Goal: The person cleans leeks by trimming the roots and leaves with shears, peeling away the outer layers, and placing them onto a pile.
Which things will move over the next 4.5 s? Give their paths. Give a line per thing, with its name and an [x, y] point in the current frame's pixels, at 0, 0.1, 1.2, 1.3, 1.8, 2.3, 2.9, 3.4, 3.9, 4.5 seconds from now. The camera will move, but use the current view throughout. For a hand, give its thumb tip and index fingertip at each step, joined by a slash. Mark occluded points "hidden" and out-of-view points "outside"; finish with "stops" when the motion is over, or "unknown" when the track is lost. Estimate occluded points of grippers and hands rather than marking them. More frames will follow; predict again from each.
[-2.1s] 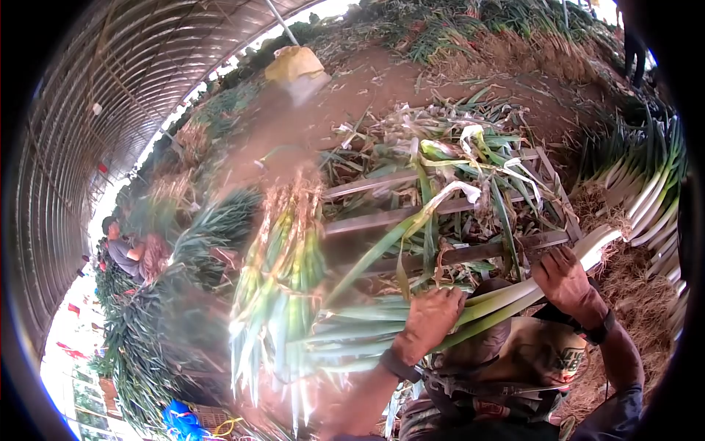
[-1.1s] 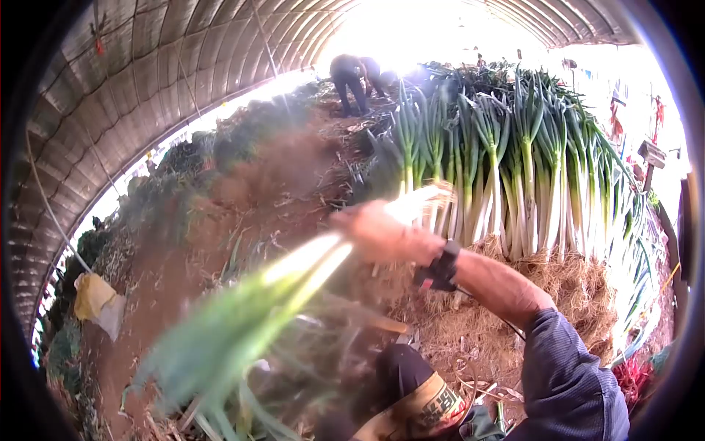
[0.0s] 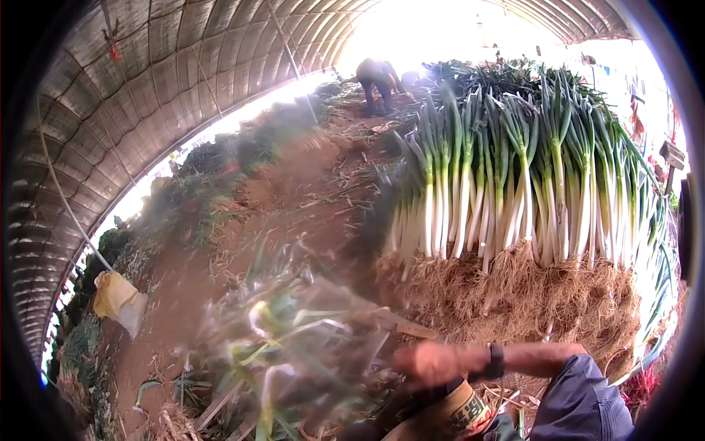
dark metal shears: hidden hidden [353, 421] [359, 412] [325, 419] [320, 413] [320, 400] [320, 401] [326, 401] [325, 404]
long loose leek leaf: [256, 428] [256, 428] [256, 428] [256, 428] [255, 428] [274, 399] stops
left hand: [351, 392]/[333, 376] [352, 394]/[334, 378] outside outside [301, 427]/[290, 430] outside outside outside outside outside
right hand: [405, 384]/[383, 369] [405, 437]/[378, 423] outside/[371, 420] [381, 432]/[376, 414] [353, 438]/[335, 412] [352, 432]/[336, 419] [345, 425]/[335, 412] [345, 423]/[335, 411] [352, 417]/[345, 405] [358, 420]/[340, 402]

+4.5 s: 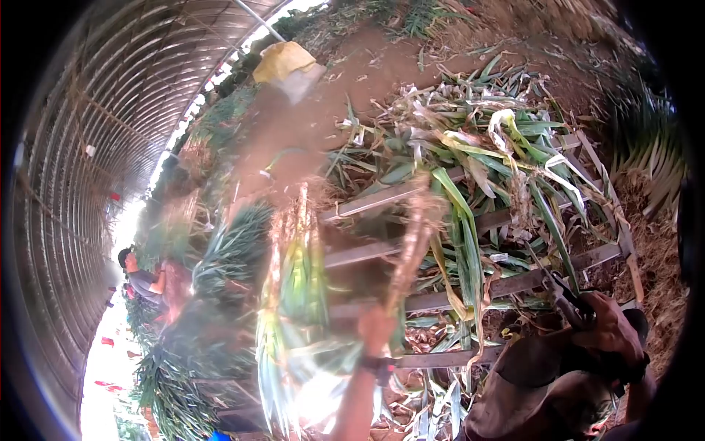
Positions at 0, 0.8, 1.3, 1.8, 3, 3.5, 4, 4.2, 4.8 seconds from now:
bunch of three leeks: [386, 314] [426, 317] [429, 314] [429, 314] [435, 311] [438, 307] [436, 310] [436, 305] [434, 298]
dark metal shears: [564, 298] [579, 314] [569, 312] [482, 436] [515, 368] [495, 347] [496, 359] [491, 341] [478, 285]
left hand: [392, 317]/[385, 316] [435, 311]/[424, 312] [393, 333]/[385, 325] [394, 347]/[383, 333] [471, 320]/[452, 308] [473, 311]/[452, 299] [471, 321]/[457, 316] stops
right hand: [580, 347]/[580, 310] [592, 354]/[581, 352] [588, 343]/[580, 335] [535, 427]/[504, 420] [530, 397]/[547, 364] [513, 371]/[529, 348] [511, 388]/[523, 357] [506, 366]/[520, 334] [500, 304]/[507, 286]

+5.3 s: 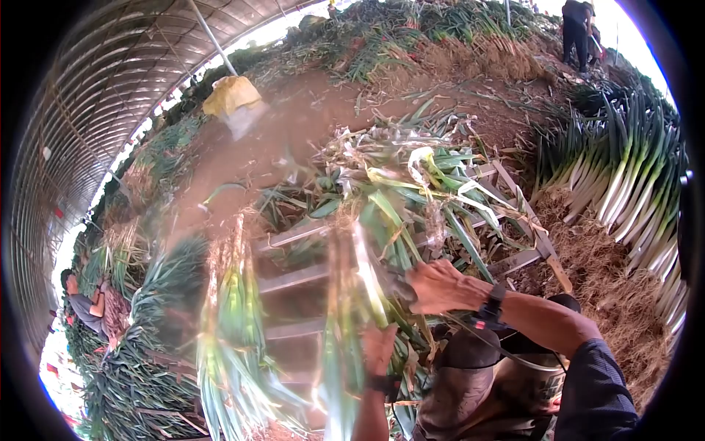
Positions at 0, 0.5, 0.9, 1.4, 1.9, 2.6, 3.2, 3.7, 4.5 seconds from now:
bunch of three leeks: [358, 314] [364, 323] [360, 333] [362, 336] [361, 335] [360, 338] [356, 335] [356, 333] [353, 321]
dark metal shears: [397, 287] [442, 332] [406, 358] [398, 365] [393, 374] [391, 371] [389, 354] [379, 317] [386, 317]
left hand: [393, 325]/[378, 319] [405, 335]/[387, 325] [368, 354]/[349, 344] [377, 358]/[367, 339] [383, 362]/[382, 347] [386, 348]/[377, 334] [380, 338]/[382, 330] [379, 335]/[378, 330] [370, 343]/[344, 327]
right hand: [419, 305]/[423, 288] [465, 356]/[466, 324] [429, 379]/[432, 349] [420, 387]/[425, 358] [406, 397]/[414, 367] [401, 394]/[408, 362] [402, 379]/[404, 345] [390, 327]/[389, 317] [401, 330]/[396, 315]

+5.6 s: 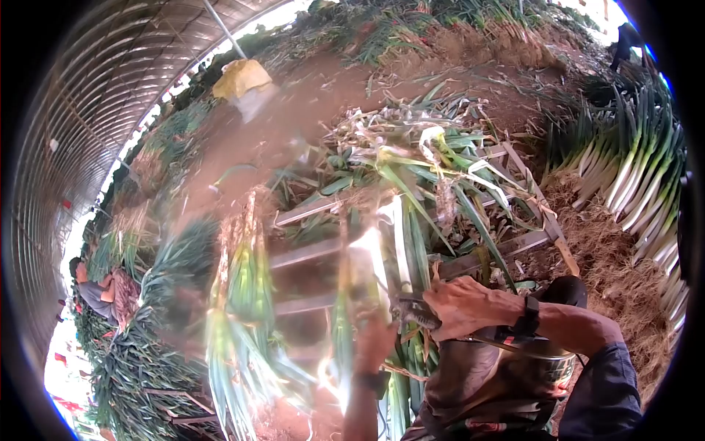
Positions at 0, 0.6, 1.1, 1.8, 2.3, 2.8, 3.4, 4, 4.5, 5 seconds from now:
bunch of three leeks: [382, 309] [379, 310] [377, 313] [368, 319] [370, 319] [369, 318] [371, 319] [378, 330] [380, 326] [381, 321]
dark metal shears: [415, 312] [396, 336] [384, 336] [364, 302] [351, 275] [368, 303] [399, 347] [406, 392] [411, 357] [451, 284]
left hand: [388, 316]/[377, 310] [356, 318]/[338, 311] [353, 332]/[341, 321] [358, 325]/[345, 321] [355, 327]/[343, 321] [352, 326]/[340, 318] [335, 332]/[334, 321] [345, 336]/[349, 333] [356, 328]/[344, 317] [384, 314]/[363, 298]
right hand: [434, 338]/[440, 306] [411, 362]/[414, 333] [404, 362]/[394, 334] [380, 317]/[366, 295] [372, 289]/[372, 279] [386, 318]/[370, 299] [417, 374]/[412, 344] [426, 401]/[417, 388] [428, 379]/[420, 347] [464, 308]/[454, 267]

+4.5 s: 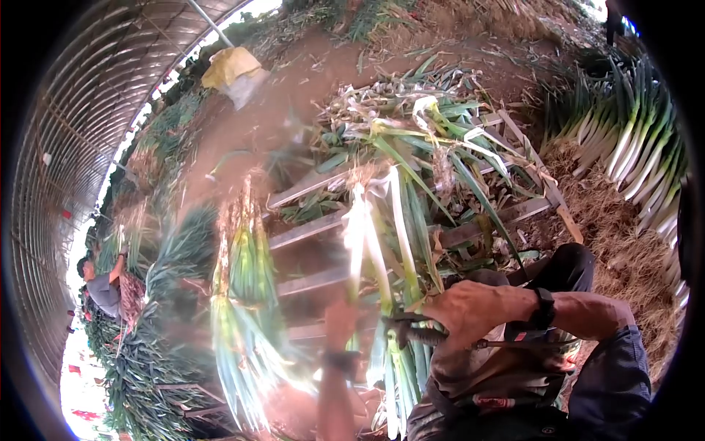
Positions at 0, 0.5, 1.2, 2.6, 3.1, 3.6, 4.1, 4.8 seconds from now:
bunch of three leeks: [382, 300] [383, 295] [384, 274] [357, 272] [395, 294] [389, 342] [350, 368] [369, 368]
dark metal shears: [413, 330] [451, 251] [476, 244] [487, 232] hidden hidden hidden hidden
handful of leek outer leaves: hidden hidden hidden hidden hidden [465, 237] [507, 158] hidden
left hand: [358, 303]/[345, 293] [385, 287]/[363, 271] [396, 266]/[378, 273] [383, 287]/[364, 286] [394, 332]/[386, 310] [397, 376]/[385, 353] [357, 401]/[361, 392] [385, 397]/[382, 372]
right hand: [432, 352]/[422, 319] [466, 276]/[453, 234] [494, 266]/[504, 241] [486, 259]/[489, 212] [428, 196]/[427, 136] [451, 156]/[449, 154] [500, 96]/[498, 98] [432, 199]/[428, 199]

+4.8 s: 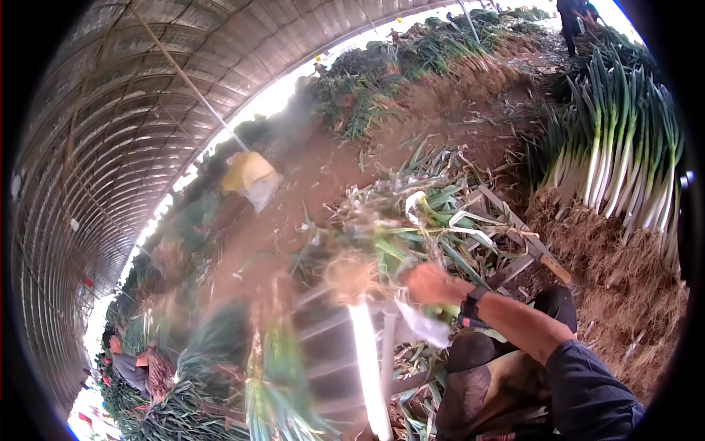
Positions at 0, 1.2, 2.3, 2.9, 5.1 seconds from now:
bunch of three leeks: [379, 419] [337, 420] [353, 417] [295, 402] hidden
pale leek outer peel: [421, 322] [417, 267] [412, 239] [412, 239] hidden
left hand: [392, 440]/[390, 422] [353, 433]/[354, 419] [372, 431]/[367, 412] [319, 427]/[316, 409] unknown
right hand: [415, 287]/[412, 287] [415, 244]/[409, 239] [477, 204]/[471, 199] [489, 321]/[487, 307] unknown

